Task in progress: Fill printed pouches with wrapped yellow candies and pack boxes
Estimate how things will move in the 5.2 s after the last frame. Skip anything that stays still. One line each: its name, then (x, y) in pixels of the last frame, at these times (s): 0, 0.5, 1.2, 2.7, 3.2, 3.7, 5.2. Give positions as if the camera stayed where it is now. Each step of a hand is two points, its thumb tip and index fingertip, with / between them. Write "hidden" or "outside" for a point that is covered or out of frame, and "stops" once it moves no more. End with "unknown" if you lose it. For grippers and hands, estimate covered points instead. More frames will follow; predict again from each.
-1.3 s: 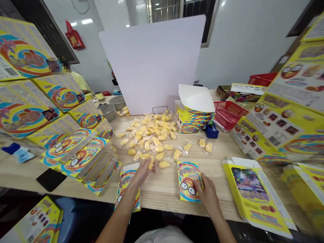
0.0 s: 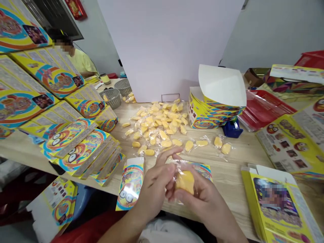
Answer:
colorful cartoon candy box: (131, 184) (131, 184) (131, 184) (131, 184) (131, 184) (131, 184) (175, 215)
wrapped yellow candy: (185, 183) (196, 182) (213, 207) (208, 189) (216, 205) (196, 185) (199, 149)
right hand: (173, 189)/(169, 166) (187, 193)/(182, 167) (198, 208)/(195, 176) (223, 212)/(228, 206) unknown

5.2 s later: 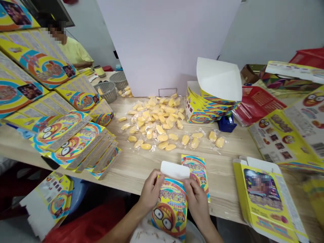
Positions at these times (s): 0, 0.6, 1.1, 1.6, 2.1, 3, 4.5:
colorful cartoon candy box: (171, 204) (174, 204) (173, 206) (176, 206) (175, 182) (184, 194) (89, 148)
colorful cartoon candy box: (196, 172) (196, 172) (196, 172) (196, 172) (196, 172) (196, 172) (180, 193)
left hand: (164, 174)/(165, 181) (170, 170)/(173, 173) (169, 181)/(176, 180) (170, 180)/(173, 180) (166, 172)/(166, 172) (184, 172)/(185, 154) (101, 165)/(102, 140)
right hand: (183, 180)/(181, 187) (181, 176)/(183, 179) (181, 184)/(179, 183) (198, 163)/(195, 163) (232, 117)/(230, 118) (201, 182)/(185, 145) (182, 179)/(187, 175)

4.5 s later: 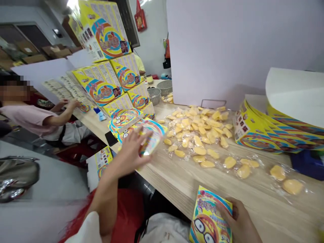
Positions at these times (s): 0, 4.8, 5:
colorful cartoon candy box: (212, 219) (130, 130) (130, 130)
left hand: (150, 153)/(153, 134) (191, 138)/(189, 136) (188, 139)/(189, 142)
right hand: (220, 204)/(226, 202) (218, 223)/(217, 217) (221, 224)/(220, 218)

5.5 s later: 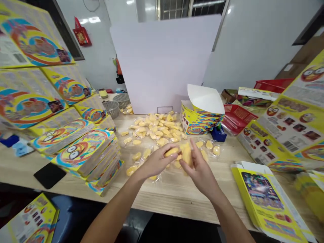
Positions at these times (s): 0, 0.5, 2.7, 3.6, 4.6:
wrapped yellow candy: (186, 153) (174, 147) hidden hidden hidden
wrapped yellow candy: (172, 152) (159, 132) hidden hidden hidden
left hand: (177, 155)/(181, 147) (155, 136)/(161, 125) (147, 126)/(143, 126) (162, 132)/(168, 140) (135, 134)/(134, 136)
right hand: (181, 158)/(190, 138) (176, 157)/(174, 144) (173, 148)/(174, 145) (186, 136)/(183, 139) (191, 138)/(197, 133)

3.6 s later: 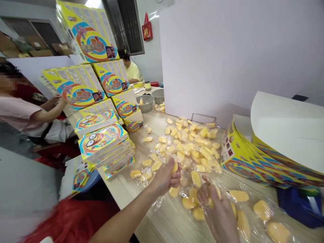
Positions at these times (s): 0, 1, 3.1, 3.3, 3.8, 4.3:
left hand: (173, 158)/(180, 170) (154, 137)/(153, 137) (174, 155)/(171, 145) (171, 160)/(173, 152) (172, 157)/(169, 153) (167, 160)/(165, 155)
right hand: (211, 182)/(205, 179) (221, 184)/(239, 180) (201, 170)/(201, 162) (185, 165)/(182, 156) unknown

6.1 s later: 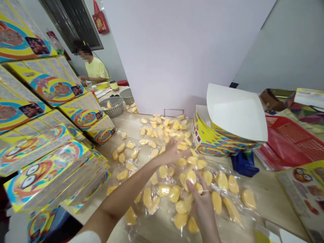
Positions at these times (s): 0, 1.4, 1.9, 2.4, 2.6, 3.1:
bunch of wrapped yellow candies: (191, 179) (194, 187) (188, 193) (187, 190) (186, 191) (189, 200)
wrapped yellow candy: hidden hidden hidden hidden (168, 127) (175, 163)
left hand: (191, 151)/(185, 142) (150, 158)/(182, 176) (186, 158)/(183, 148) (178, 127)/(175, 126) (174, 128)/(176, 129) (162, 140)/(187, 166)
right hand: (187, 179)/(192, 170) (185, 182)/(190, 173) (190, 188)/(184, 180) (191, 183)/(186, 172) (191, 183)/(185, 173) (190, 184)/(184, 179)

